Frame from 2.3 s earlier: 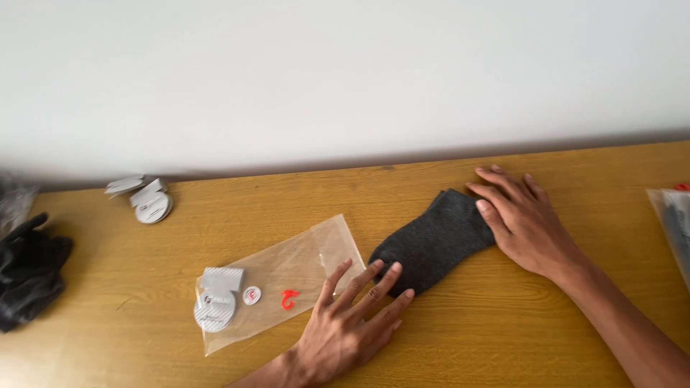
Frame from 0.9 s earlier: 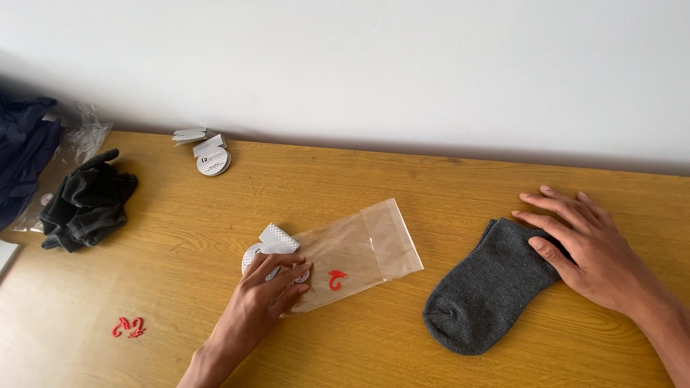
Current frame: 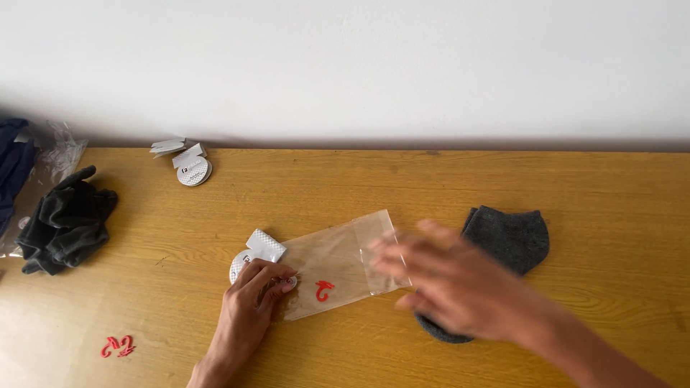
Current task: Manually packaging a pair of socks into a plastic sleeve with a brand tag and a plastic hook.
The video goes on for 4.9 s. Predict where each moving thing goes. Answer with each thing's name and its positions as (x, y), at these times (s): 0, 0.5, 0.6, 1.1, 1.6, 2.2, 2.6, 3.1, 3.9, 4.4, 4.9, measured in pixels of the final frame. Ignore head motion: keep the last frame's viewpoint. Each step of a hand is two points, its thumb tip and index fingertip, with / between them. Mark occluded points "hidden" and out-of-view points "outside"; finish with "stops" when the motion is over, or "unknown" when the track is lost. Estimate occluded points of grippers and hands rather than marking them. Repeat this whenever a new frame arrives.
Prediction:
pair of dark grey socks: (498, 253) (498, 253) (498, 253) (498, 253) (498, 253) (498, 253) (498, 253) (493, 269) (495, 268) stops
small round logo sticker: (290, 281) (285, 289) (284, 289) (237, 274) (410, 250) (504, 235) (503, 240) stops
clear plastic sleeve: (327, 267) (320, 270) (319, 270) (314, 277) (334, 271) stops
left hand: (287, 282)/(293, 276) (260, 297)/(276, 289) (262, 298)/(274, 290) (240, 280)/(230, 273) (373, 261)/(370, 247) (451, 292)/(471, 274) (475, 300)/(492, 270) (492, 301)/(503, 260) (483, 304)/(500, 271) (482, 306)/(501, 272) (481, 310)/(501, 274)
right hand: (404, 298)/(376, 259) (330, 314)/(305, 261) (332, 314)/(304, 262) (335, 307)/(311, 251) (421, 263)/(412, 252) (512, 243)/(505, 235) (509, 247)/(508, 239) (500, 245)/(507, 243) (500, 235)/(518, 207) (496, 243)/(517, 206) (510, 246)/(515, 204)

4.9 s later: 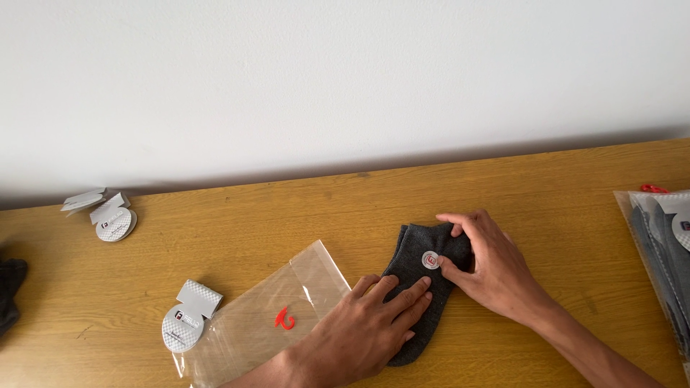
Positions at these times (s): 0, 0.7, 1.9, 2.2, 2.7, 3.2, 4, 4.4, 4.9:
pair of dark grey socks: (423, 289) (422, 288) (419, 290) (411, 298) (419, 296) (430, 297) (431, 314) (437, 307) (479, 296)
small round logo sticker: (430, 260) (430, 257) (429, 260) (428, 263) (425, 261) (426, 271) (418, 284) (431, 265) (488, 268)
folded white checkered brand tag: (190, 316) (190, 316) (190, 316) (190, 316) (190, 316) (190, 316) (189, 315) (187, 282) (331, 293)
red plastic hook: (285, 319) (285, 319) (285, 319) (285, 319) (285, 319) (282, 322) (270, 319) stops
left hand: (415, 335)/(430, 295) (414, 333)/(430, 294) (412, 336)/(428, 299) (341, 311)/(358, 294) (280, 338)/(288, 319) (260, 314)/(286, 320) (193, 301)/(190, 285) (172, 277)/(181, 235) (318, 318)/(331, 258)
right hand: (439, 262)/(438, 220) (438, 254)/(441, 215) (419, 262)/(438, 215) (443, 243)/(443, 221) (439, 260)/(440, 227) (438, 262)/(434, 235) (425, 274)/(434, 249) (456, 276)/(433, 263) (462, 365)/(455, 325)

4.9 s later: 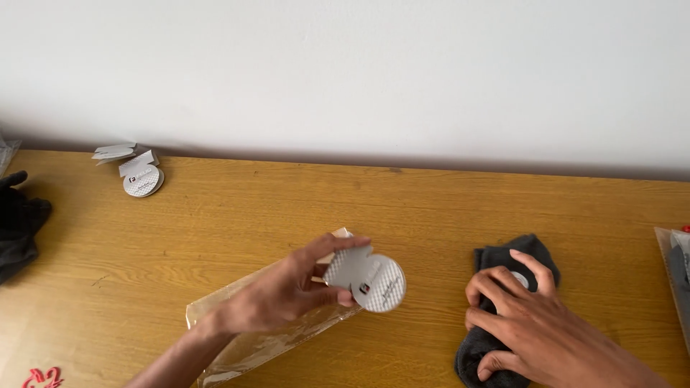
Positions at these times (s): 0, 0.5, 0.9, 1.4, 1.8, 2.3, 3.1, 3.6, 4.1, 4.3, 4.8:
pair of dark grey socks: (505, 307) (489, 358) (489, 357) (475, 347) (459, 344) (453, 345) (448, 343) (448, 343) (453, 345) (452, 344) (428, 371)
folded white checkered brand tag: (367, 278) (395, 316) (394, 299) (399, 314) (432, 359) (433, 364) (422, 363) (415, 356) (418, 360) (417, 358) (396, 378)
clear plastic sleeve: (275, 305) (275, 305) (275, 305) (275, 305) (275, 305) (275, 305) (275, 305) (275, 305) (275, 305) (288, 305) (305, 291)
left hand: (351, 301)/(368, 244) (374, 348)/(382, 283) (368, 326)/(374, 263) (370, 363)/(378, 275) outside/(411, 317) outside/(422, 329) (420, 376)/(426, 321) (409, 355)/(417, 320) (328, 292)/(372, 269) (320, 283)/(342, 235) (352, 293)/(367, 267)
right hand: (477, 373)/(476, 333) (468, 378)/(489, 366) (485, 368)/(488, 357) (465, 335)/(459, 329) (435, 365)/(428, 339) (437, 358)/(427, 323) (423, 346)/(429, 322) (427, 348)/(422, 325) (431, 363)/(428, 347) (433, 370)/(427, 335) (432, 380)/(419, 370)

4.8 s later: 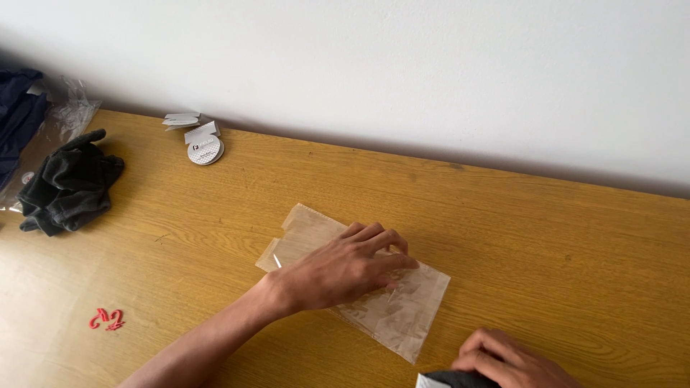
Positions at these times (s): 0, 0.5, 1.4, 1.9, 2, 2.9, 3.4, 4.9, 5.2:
clear plastic sleeve: (354, 280) (360, 280) (352, 277) (359, 270) (359, 271) (362, 275) (360, 273) (371, 291) (368, 285)
red plastic hook: (363, 283) (375, 285) (377, 283) (376, 276) (376, 275) (388, 285) (385, 278) (324, 322) (323, 324)
left hand: (396, 289)/(414, 265) (397, 335)/(412, 269) (396, 310)/(417, 270) (399, 316)/(419, 270) (402, 325)/(420, 270) (399, 300)/(411, 256) (406, 320)/(409, 244) (331, 346)/(340, 342) (380, 343)/(397, 330)
right hand: outside/(453, 377) (435, 315)/(434, 263) (403, 316)/(419, 296) (411, 306)/(423, 289) (411, 302)/(422, 287) (401, 315)/(421, 292) (403, 311)/(423, 290) (525, 351)/(486, 343) (523, 369)/(495, 351)

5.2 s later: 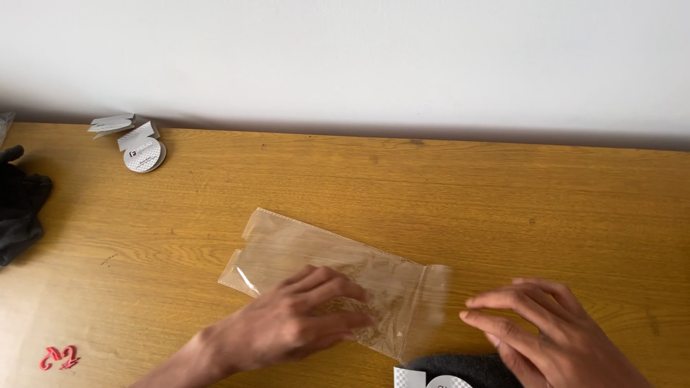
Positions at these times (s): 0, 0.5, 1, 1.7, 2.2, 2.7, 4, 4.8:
pair of dark grey socks: (480, 372) (492, 376) (494, 385) (494, 384) (514, 369) (543, 347) (505, 340) (494, 345)
small round logo sticker: hidden hidden hidden hidden hidden (584, 352) (534, 366) (523, 379)
folded white checkered brand tag: (429, 380) (433, 384) (413, 386) outside (448, 361) (488, 322) (464, 308) (457, 303)
clear plastic sleeve: (334, 280) (326, 276) (339, 289) (339, 289) (351, 285) (350, 263) (382, 221) (384, 217)
left hand: (352, 339)/(369, 322) (403, 377)/(391, 369) (406, 384)/(428, 358) (411, 373)/(406, 341) (422, 335)/(444, 310) (430, 315)/(424, 323) (396, 274)/(409, 258) (425, 289)/(424, 275)
right hand: (497, 336)/(469, 324) (462, 386)/(444, 347) outside/(449, 383) outside/(438, 377) outside (467, 336)/(446, 292) (454, 313)/(458, 284) (440, 315)/(462, 241)

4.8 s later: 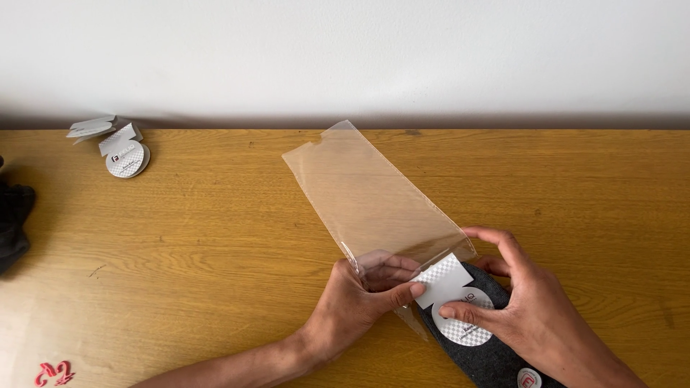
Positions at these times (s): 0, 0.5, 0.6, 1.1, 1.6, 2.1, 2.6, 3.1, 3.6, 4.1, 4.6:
pair of dark grey socks: (496, 345) (476, 318) (477, 318) (455, 298) (457, 304) (453, 299) (454, 296) (460, 305) (465, 311) (448, 280) (453, 278)
small round logo sticker: (528, 378) (504, 346) (510, 352) (482, 328) (485, 333) (485, 327) (487, 321) (495, 334) (498, 341) (470, 297) (472, 283)
folded white checkered brand tag: (457, 302) (429, 275) (429, 274) (404, 250) (406, 253) (402, 260) (406, 248) (409, 256) (407, 262) (369, 232) (379, 235)
clear plastic sleeve: (377, 213) (339, 200) (339, 198) (342, 194) (348, 199) (311, 182) (341, 185) (347, 203) (337, 209) (310, 208) (335, 223)
left hand: (422, 289)/(421, 273) (401, 266)/(396, 248) (403, 267)/(401, 249) (404, 262)/(400, 243) (410, 269)/(407, 254) (427, 288)/(431, 264) (425, 288)/(432, 293) (432, 308)/(432, 320) (435, 321)/(452, 321) (399, 275)/(428, 293) (428, 309)/(445, 327)
right hand: (440, 313)/(462, 234) (460, 307)/(469, 237) (460, 300)/(469, 241) (452, 288)/(470, 236) (449, 288)/(473, 252) (452, 284)/(477, 251) (454, 275)/(475, 239) (445, 293)/(459, 244) (450, 292)/(456, 246) (491, 305)/(472, 230) (471, 284)/(462, 263)

